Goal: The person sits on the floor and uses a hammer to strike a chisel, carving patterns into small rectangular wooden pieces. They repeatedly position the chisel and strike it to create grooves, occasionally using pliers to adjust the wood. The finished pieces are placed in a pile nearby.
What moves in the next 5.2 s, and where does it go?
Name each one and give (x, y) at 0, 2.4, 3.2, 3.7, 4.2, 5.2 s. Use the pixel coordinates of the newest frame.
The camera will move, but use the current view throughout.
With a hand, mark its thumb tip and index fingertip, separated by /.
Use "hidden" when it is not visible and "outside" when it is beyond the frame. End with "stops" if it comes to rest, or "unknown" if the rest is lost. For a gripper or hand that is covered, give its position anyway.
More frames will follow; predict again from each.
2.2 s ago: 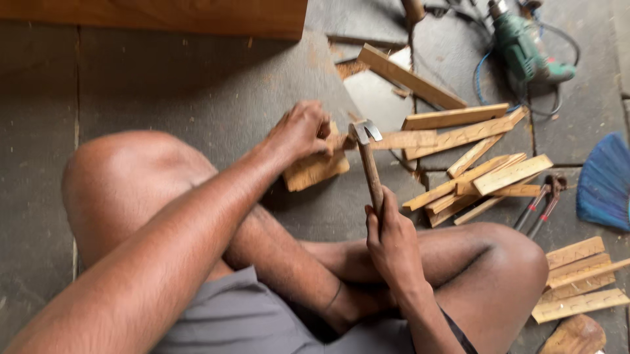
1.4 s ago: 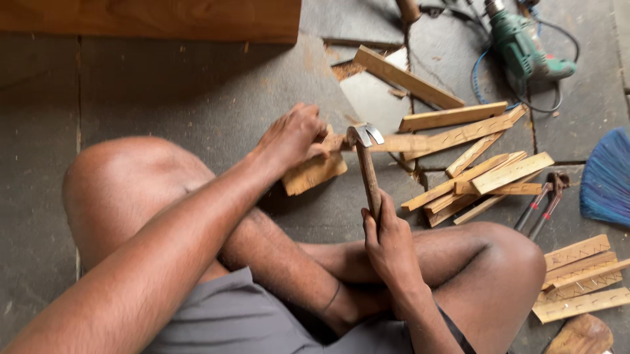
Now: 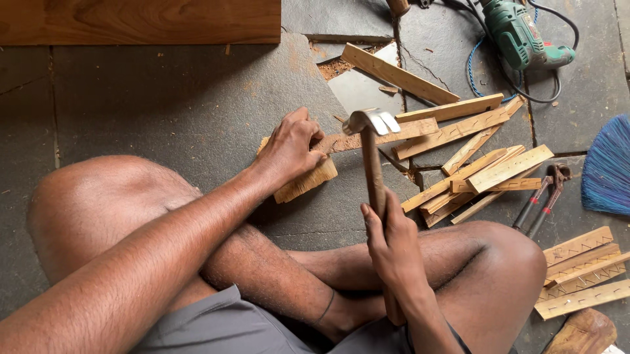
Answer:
claw hammer with wooden handle: (377, 197) (361, 220) (361, 220) (345, 223) (392, 215) (363, 210)
thin carved wooden strip: (372, 136) (597, 308) stops
thin carved wooden strip: (400, 75) (400, 75) (351, 109) (267, 155) (261, 160) (265, 154)
left hand: (324, 157)/(315, 142) (334, 105)/(336, 97) (314, 123)/(316, 96) (217, 176)/(231, 162) (222, 184)/(233, 169) (226, 178)/(235, 172)
right hand: (366, 207)/(373, 190) (511, 157)/(527, 136) (366, 108)/(369, 103) (336, 220)/(352, 191) (374, 223)/(376, 185) (349, 210)/(356, 185)

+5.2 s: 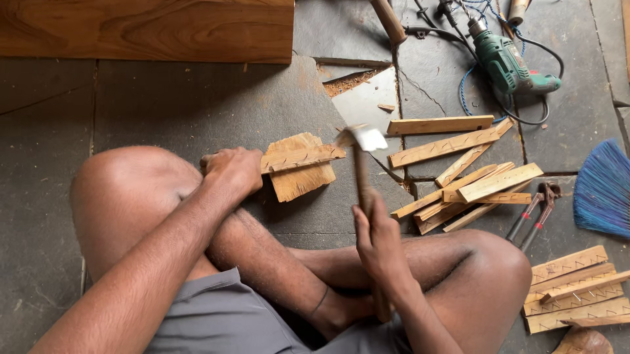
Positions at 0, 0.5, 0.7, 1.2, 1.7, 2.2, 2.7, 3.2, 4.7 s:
claw hammer with wooden handle: (368, 206) (368, 209) (379, 200) (367, 201) (384, 209) (373, 207) (369, 205) (360, 205) (367, 209)
thin carved wooden strip: (282, 160) (282, 163) (283, 163) (286, 157) (289, 162) (292, 159) (298, 157) stops
left hand: (246, 180)/(253, 175) (249, 179)/(255, 173) (249, 177)/(253, 170) (251, 175)/(256, 169) (250, 185)/(252, 177) (248, 174)/(279, 136) (267, 167)/(291, 149) (265, 166)/(290, 149) (278, 171)/(295, 150)
right hand: (355, 208)/(363, 186) (358, 205)/(364, 185) (370, 206)/(379, 182) (355, 209)/(366, 184) (372, 207)/(380, 186) (360, 206)/(368, 182) (357, 207)/(367, 181) (350, 204)/(356, 181) (356, 204)/(364, 187)

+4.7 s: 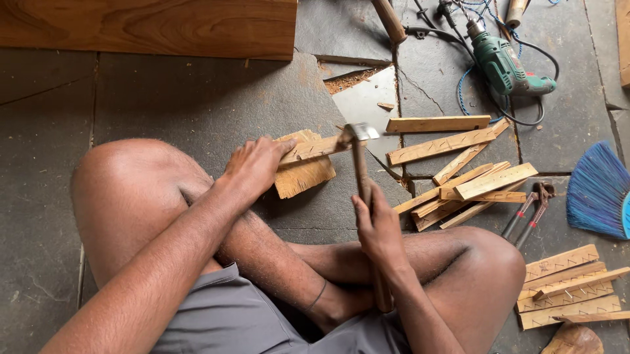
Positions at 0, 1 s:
claw hammer with wooden handle: (366, 202) (388, 205)
left hand: (277, 164)/(294, 143) (287, 152)/(291, 148)
right hand: (355, 197)/(364, 180) (371, 214)/(393, 176)

